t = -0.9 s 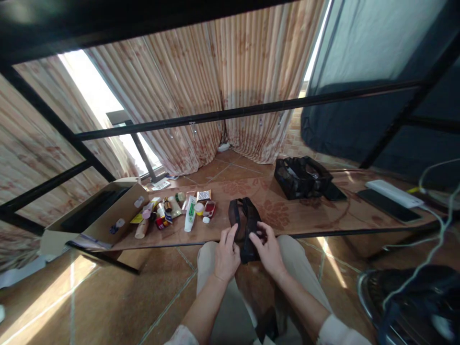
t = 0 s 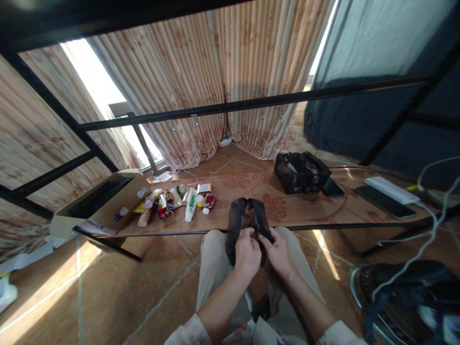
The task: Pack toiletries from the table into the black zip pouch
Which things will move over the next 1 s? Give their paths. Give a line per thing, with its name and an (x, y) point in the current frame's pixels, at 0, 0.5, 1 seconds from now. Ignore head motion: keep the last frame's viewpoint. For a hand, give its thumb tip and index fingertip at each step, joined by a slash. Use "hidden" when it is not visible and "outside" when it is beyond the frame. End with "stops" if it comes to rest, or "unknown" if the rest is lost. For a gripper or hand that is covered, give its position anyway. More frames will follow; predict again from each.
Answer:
left hand: (252, 240)/(257, 230) (247, 226)/(243, 216) (251, 249)/(246, 228)

